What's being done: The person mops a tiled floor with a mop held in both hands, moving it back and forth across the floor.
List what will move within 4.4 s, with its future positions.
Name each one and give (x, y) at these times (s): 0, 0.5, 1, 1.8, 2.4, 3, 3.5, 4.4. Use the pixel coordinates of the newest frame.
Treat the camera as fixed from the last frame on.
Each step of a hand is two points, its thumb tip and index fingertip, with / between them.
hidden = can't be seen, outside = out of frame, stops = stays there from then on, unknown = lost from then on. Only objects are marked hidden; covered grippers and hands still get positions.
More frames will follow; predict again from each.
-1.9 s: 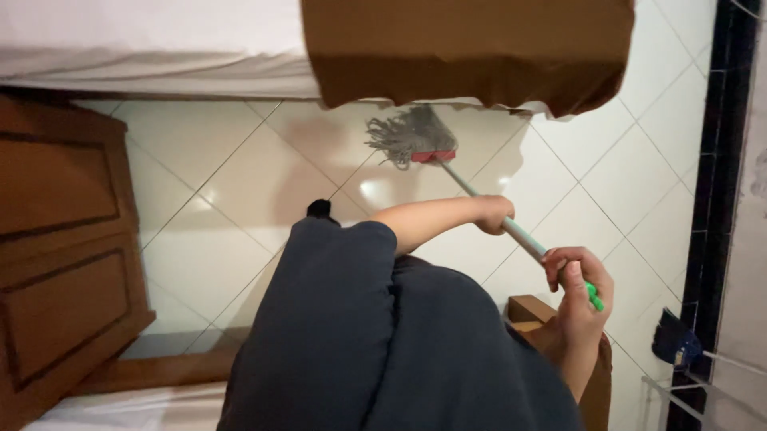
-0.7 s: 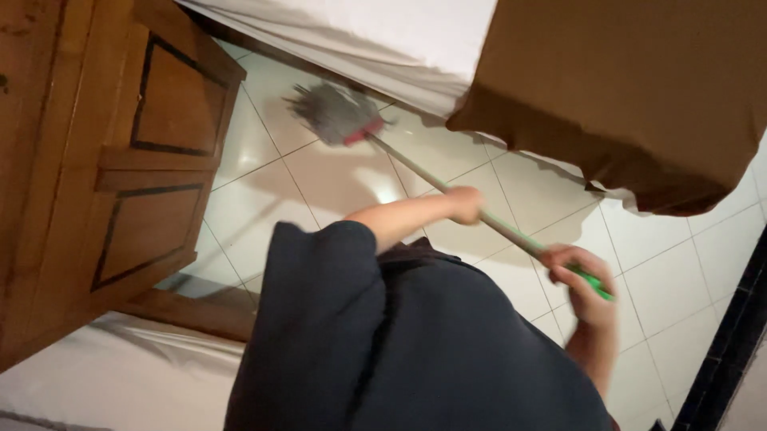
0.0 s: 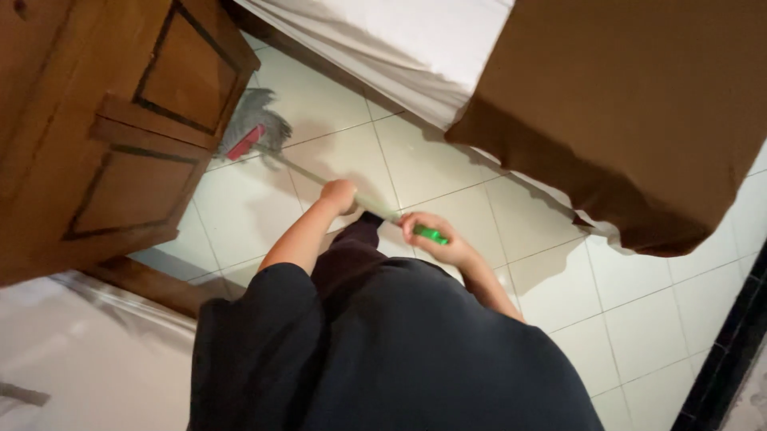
string mop with green handle: (307, 174) (500, 259) (480, 257) (489, 300) (399, 332) (297, 292) (440, 277) (393, 290)
left hand: (357, 203)/(358, 198) (530, 295)/(529, 290) (498, 278)/(500, 273) (501, 324)/(499, 317) (389, 307)/(388, 304) (355, 299)/(346, 292) (434, 292)/(437, 286) (417, 309)/(414, 303)
right hand: (412, 239)/(412, 237) (631, 378)/(613, 370) (591, 355)/(584, 352) (583, 413)/(580, 403) (453, 423)/(441, 417) (418, 335)/(413, 355) (405, 383)/(415, 395) (521, 383)/(506, 398)

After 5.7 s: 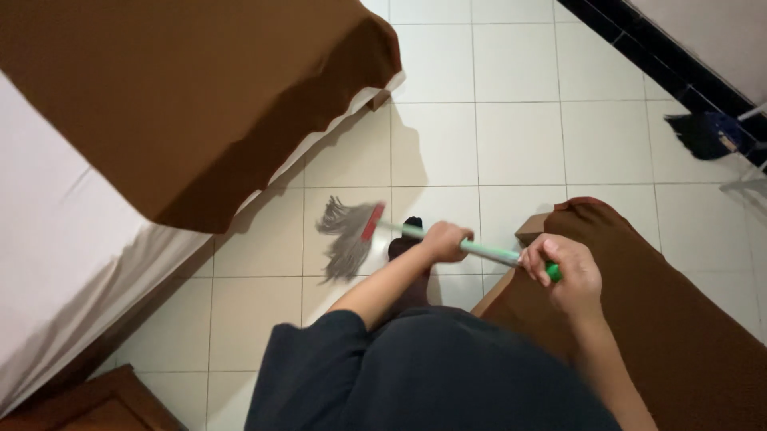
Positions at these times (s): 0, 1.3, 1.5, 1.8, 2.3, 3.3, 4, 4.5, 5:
string mop with green handle: (410, 231) (390, 183) (450, 124) (501, 53) (515, 102) (504, 66) outside outside outside
left hand: (467, 248)/(468, 244) (449, 201)/(447, 198) (495, 167)/(496, 163) (508, 106)/(510, 101) (553, 138)/(547, 139) (527, 105)/(526, 102) (566, 22)/(567, 17) (476, 7)/(476, 3) outside
right hand: (549, 241)/(537, 269) (537, 129)/(521, 148) (604, 82)/(579, 111) (523, 81)/(524, 92) (680, 17)/(662, 52) (649, 16)/(639, 36) outside outside outside

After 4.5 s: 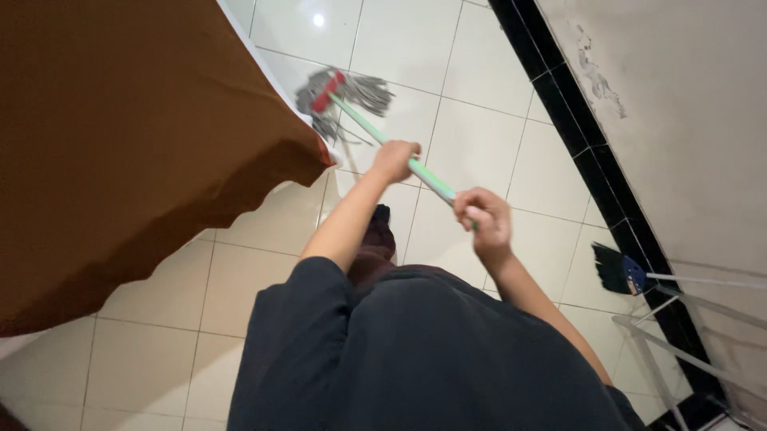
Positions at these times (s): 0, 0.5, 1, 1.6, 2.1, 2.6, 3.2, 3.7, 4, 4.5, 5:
string mop with green handle: (369, 128) (407, 139) (376, 60) (523, 67) (472, 15) outside outside outside outside outside outside
left hand: (413, 163)/(415, 159) (460, 182)/(465, 174) (398, 114)/(403, 103) (559, 124)/(556, 125) (498, 84)/(501, 85) (547, 57)/(544, 61) (476, 37)/(478, 37) (504, 6)/(505, 9) outside outside outside
right hand: (474, 213)/(463, 217) (549, 202)/(527, 220) (454, 148)/(452, 151) (723, 101)/(715, 110) (615, 51)/(611, 61) outside outside outside outside outside outside

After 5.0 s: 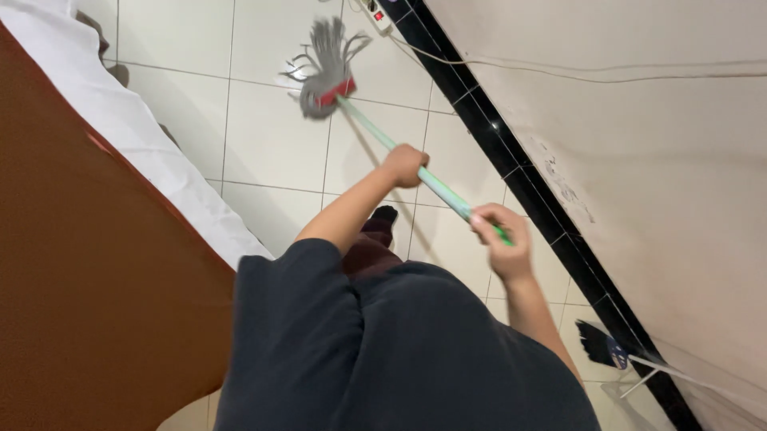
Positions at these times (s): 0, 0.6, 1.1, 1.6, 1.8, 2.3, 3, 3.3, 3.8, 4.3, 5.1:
string mop with green handle: (376, 133) (348, 125) (495, 200) (540, 229) (506, 218) (602, 309) (575, 347) (569, 400) outside (568, 345) (648, 403)
left hand: (420, 174)/(419, 170) (385, 165)/(388, 156) (508, 256)/(515, 257) (507, 274)/(502, 264) (477, 251)/(480, 249) (555, 334)/(561, 340) (522, 362)/(519, 357) (503, 403)/(502, 403) (519, 425)/(522, 428) (508, 354)/(505, 353) (575, 404)/(580, 399)
right hand: (476, 219)/(470, 222) (443, 203)/(439, 210) (603, 328)/(590, 332) (583, 344)/(577, 349) (566, 319)/(553, 322) (634, 423)/(616, 420) outside outside outside outside outside

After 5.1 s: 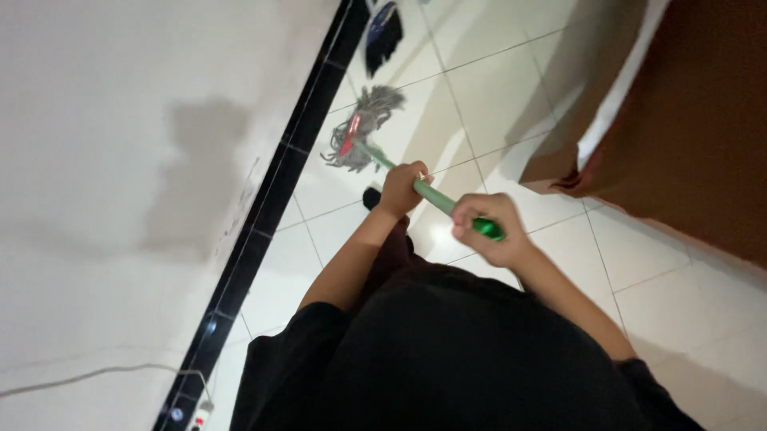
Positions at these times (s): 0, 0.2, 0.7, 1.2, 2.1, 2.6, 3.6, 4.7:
string mop with green handle: (383, 162) (342, 192) (332, 107) (351, 80) (490, 110) (478, 146) (502, 169) (500, 240)
left hand: (432, 180)/(425, 176) (404, 192)/(401, 188) (391, 119)/(396, 100) (409, 98)/(402, 98) (528, 132)/(533, 127) (513, 165)/(511, 157) (516, 186)/(514, 182) (527, 250)/(535, 242)
right hand: (452, 230)/(459, 231) (447, 178)/(450, 186) (446, 33)/(446, 67) (447, 84)/(449, 89) (623, 114)/(615, 126) (618, 155)/(614, 162) (543, 235)/(562, 232) (591, 313)/(591, 324)

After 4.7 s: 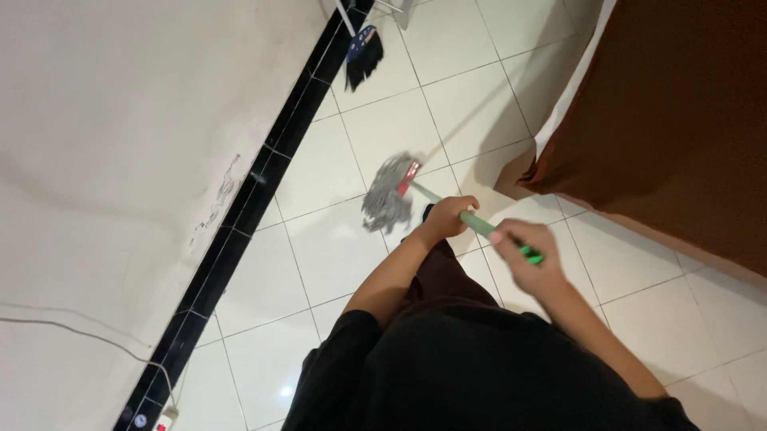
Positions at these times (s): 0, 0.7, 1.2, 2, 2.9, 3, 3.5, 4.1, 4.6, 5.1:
string mop with green handle: (429, 194) (359, 268) (501, 212) (446, 282) (495, 309) (478, 340) outside (476, 343) outside (450, 358)
left hand: (470, 219)/(476, 210) (408, 255)/(406, 253) (540, 223)/(545, 218) (472, 270)/(470, 264) (539, 252)/(532, 246) (514, 273)/(511, 266) (447, 362)/(443, 356) (508, 266)/(508, 264) (455, 373)/(453, 370) (476, 283)/(476, 275)
right hand: (492, 239)/(497, 254) (453, 233)/(462, 248) (637, 217)/(633, 238) (564, 279)/(566, 283) (669, 293)/(646, 300) (636, 306)/(622, 313) (524, 379)/(526, 381) (579, 372)/(580, 370) outside (555, 296)/(567, 302)

